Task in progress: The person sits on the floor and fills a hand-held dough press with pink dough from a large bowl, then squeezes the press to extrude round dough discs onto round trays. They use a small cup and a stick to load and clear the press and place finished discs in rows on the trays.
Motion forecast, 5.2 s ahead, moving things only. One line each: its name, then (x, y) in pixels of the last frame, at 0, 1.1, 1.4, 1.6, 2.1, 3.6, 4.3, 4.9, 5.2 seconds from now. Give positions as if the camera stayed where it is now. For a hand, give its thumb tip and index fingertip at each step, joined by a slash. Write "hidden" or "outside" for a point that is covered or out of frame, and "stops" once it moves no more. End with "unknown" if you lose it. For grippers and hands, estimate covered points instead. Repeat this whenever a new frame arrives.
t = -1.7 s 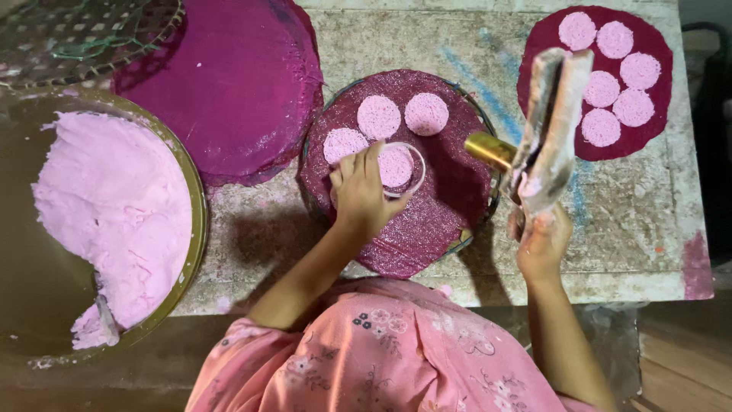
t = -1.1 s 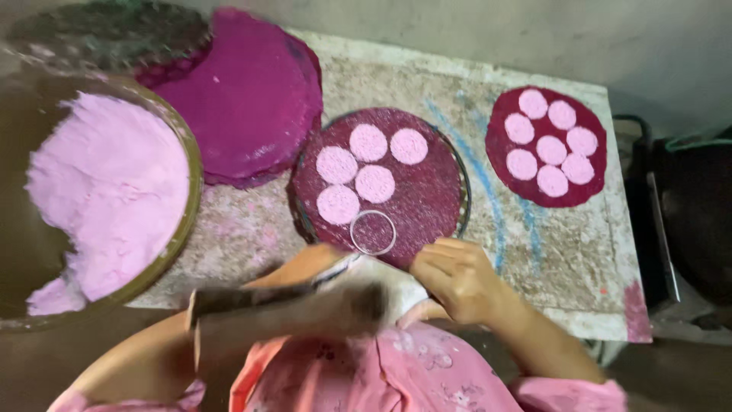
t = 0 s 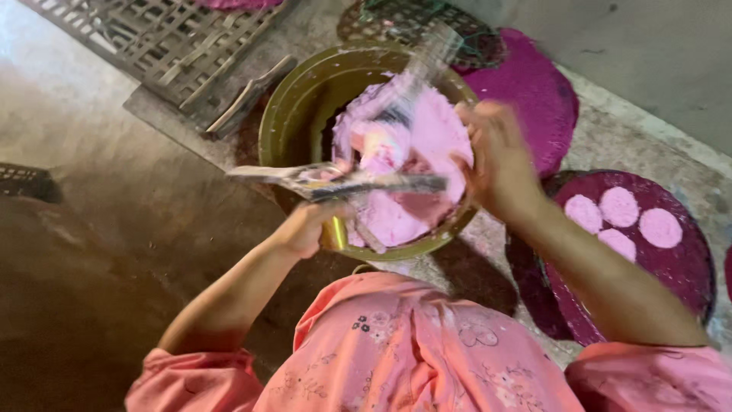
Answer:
wooden dough press with brass nozzle: (349, 172) (314, 140) (329, 110) (327, 113) (355, 134) (351, 139) (372, 164) (343, 138) (302, 123)
metal dough knife: hidden (394, 118) (382, 141) (455, 143) (424, 110) (457, 150) (403, 178) (331, 111) (391, 138)
left hand: (345, 210)/(354, 193) (312, 181)/(322, 160) (345, 146)/(354, 136) (335, 161)/(337, 146) (380, 171)/(330, 84) (341, 183)/(350, 165) (357, 171)/(360, 122) (360, 153)/(338, 113) (327, 139)/(310, 108)
right hand: (453, 156)/(464, 117) (426, 152)/(418, 118) (403, 173)/(403, 147) (466, 156)/(451, 141) (461, 152)/(451, 115) (480, 167)/(472, 145) (431, 189)/(423, 187) (403, 174)/(370, 128) (439, 182)/(422, 150)

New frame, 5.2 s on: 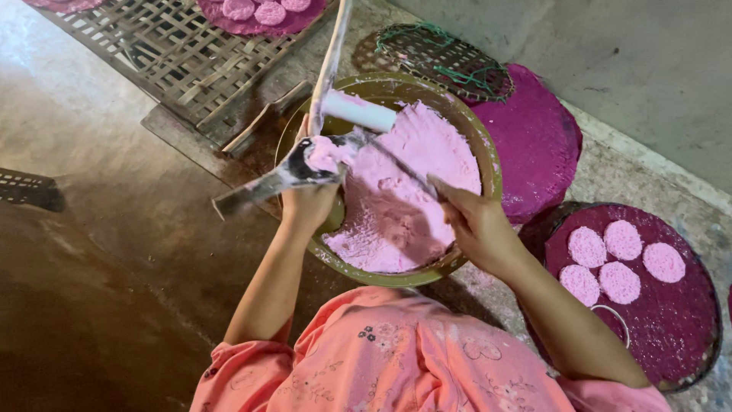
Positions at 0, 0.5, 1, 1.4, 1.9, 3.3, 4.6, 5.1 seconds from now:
wooden dough press with brass nozzle: (318, 149) (347, 154) (365, 176) (291, 142) (522, 238) outside (654, 329) (634, 328)
white ring mold: (610, 327) (610, 327) (610, 327) (610, 327) (610, 327) (595, 333) (624, 340) (624, 340)
metal dough knife: (403, 166) (411, 178) (408, 202) (387, 184) hidden (387, 245) stops
left hand: (341, 165)/(327, 135) (356, 167)/(346, 140) (360, 176)/(340, 125) (301, 153)/(298, 125) (460, 268)/(472, 233) (576, 347)/(589, 337) (607, 229)/(615, 252) (585, 224)/(595, 250)
right hand: (450, 212)/(434, 179) (439, 212)/(426, 191) (438, 210)/(426, 209) (448, 219)/(428, 190) (615, 194)/(632, 132) outside/(726, 404) (690, 369)/(673, 385) (670, 366)/(656, 405)

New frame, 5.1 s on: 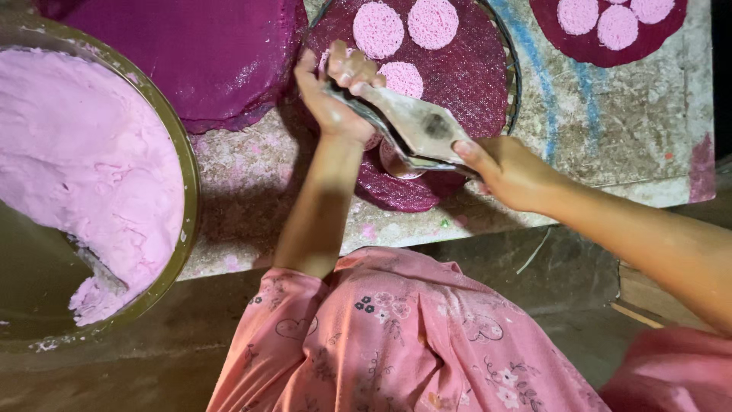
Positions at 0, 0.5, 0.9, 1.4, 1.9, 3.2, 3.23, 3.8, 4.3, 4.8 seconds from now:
wooden dough press with brass nozzle: (417, 126) (424, 114) (431, 112) (582, 136) (606, 162) (59, 288) (56, 291) outside outside outside
white ring mold: (403, 158) (403, 158) (403, 158) (411, 147) (442, 112) hidden hidden (425, 118) stops
metal dough knife: (98, 264) (98, 264) (98, 264) (98, 264) (98, 264) hidden hidden (32, 212) (133, 199) (148, 268)
left hand: (307, 43)/(333, 70) (315, 30)/(339, 52) (352, 79)/(360, 69) (413, 174)/(397, 111) (426, 129)/(415, 107) (16, 351)/(71, 300) (23, 341)/(82, 293) outside outside outside
right hand: (460, 141)/(478, 177) (464, 127)/(477, 149) (483, 156)/(467, 148) (593, 213)/(546, 186) (600, 235)/(558, 200) (124, 194)/(97, 197) (100, 186)/(64, 193) (91, 237)/(100, 230) (187, 186)/(162, 177) (191, 265)/(178, 252)

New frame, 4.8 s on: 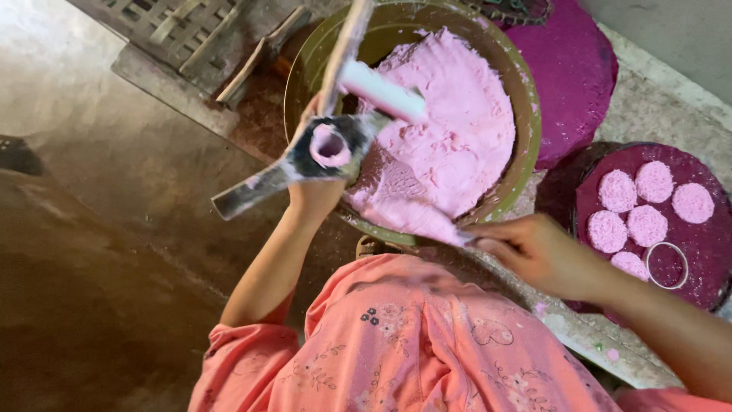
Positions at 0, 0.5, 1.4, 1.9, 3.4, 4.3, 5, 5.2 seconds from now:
wooden dough press with brass nozzle: (334, 132) (397, 169) (399, 147) (403, 145) (527, 189) outside outside outside
metal dough knife: (435, 227) (524, 191) (585, 161) (533, 191) hidden (420, 185) stops
maroon mesh cloth with dough discs: (652, 227) (652, 227) (652, 227) (652, 227) (652, 227) (652, 227) (617, 228) (606, 231)
round woven bamboo tray: (653, 229) (653, 229) (653, 229) (653, 229) (653, 229) (653, 229) (619, 231) (605, 239)
left hand: (357, 139)/(336, 105) (412, 187)/(403, 143) (389, 129)/(415, 122) (411, 169)/(417, 124) (468, 222)/(482, 194) outside (550, 201)/(555, 167) (603, 159)/(615, 145)
right hand: (485, 250)/(466, 232) (448, 201)/(448, 194) (468, 181)/(468, 172) (451, 183)/(455, 177) (659, 186)/(652, 81) outside outside outside

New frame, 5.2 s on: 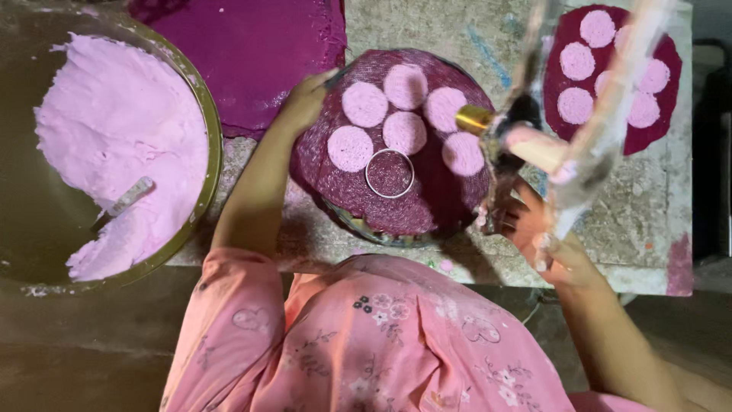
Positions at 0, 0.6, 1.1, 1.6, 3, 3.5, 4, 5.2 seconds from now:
wooden dough press with brass nozzle: (543, 147) (435, 151) (416, 133) (411, 138) (399, 130) (529, 162) (572, 197) (457, 197)
white ring mold: (390, 174) (390, 174) (390, 174) (390, 174) (390, 174) (392, 176) (432, 208) (430, 213)
maroon mesh cloth with dough discs: (395, 141) (413, 148) stops
round woven bamboo tray: (398, 149) (411, 160) stops
left hand: (331, 79)/(345, 58) (338, 116)/(370, 69) (330, 84)/(348, 78) (334, 83)/(353, 82) (332, 54)/(369, 53) (392, 205)/(393, 140) (429, 239)/(435, 170) (385, 125)/(399, 146)
right hand: (543, 245)/(511, 173) (549, 196)/(502, 212) (492, 169)/(472, 198) (477, 171)/(467, 209) (460, 180)/(439, 180) (542, 240)/(512, 190) (577, 278)/(550, 212) (497, 220)/(497, 234)

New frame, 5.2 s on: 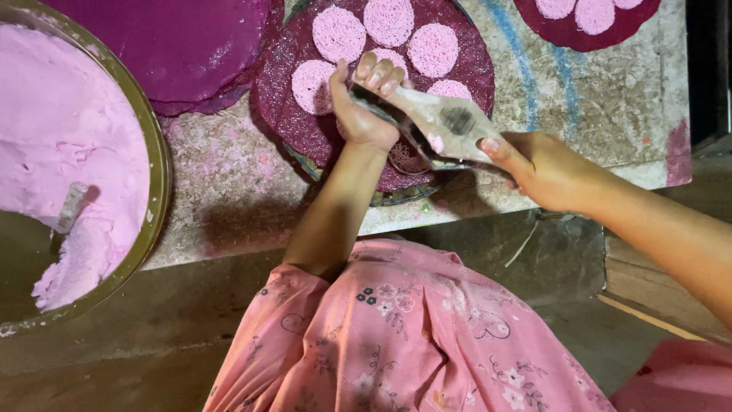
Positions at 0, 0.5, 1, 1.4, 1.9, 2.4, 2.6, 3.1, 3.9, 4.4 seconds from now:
wooden dough press with brass nozzle: (435, 124) (419, 118) (426, 108) (410, 107) (584, 99) (545, 137) (529, 135) (567, 140) stops
white ring mold: (409, 152) (409, 152) (409, 152) (409, 152) (413, 149) (259, 154) (255, 178) (260, 176) (260, 176) hidden
maroon mesh cloth with dough discs: (375, 92) (375, 92) (375, 92) (375, 92) (375, 92) (375, 92) (375, 92) (376, 80) (587, 45) (625, 58)
left hand: (340, 58)/(362, 80) (314, 37)/(337, 62) (330, 35)/(350, 56) (303, 24)/(341, 43) (413, 182)/(408, 104) (282, 182)/(223, 125) (282, 195)/(221, 161) (273, 70)/(243, 47) outside outside
right hand: (485, 143)/(486, 159) (459, 139)/(457, 145) (471, 127)/(471, 138) (456, 132)/(460, 148) (589, 168)/(542, 155) (533, 169)/(562, 175) (517, 170)/(550, 169) (476, 51)/(489, 36) outside (660, 104)/(666, 97)

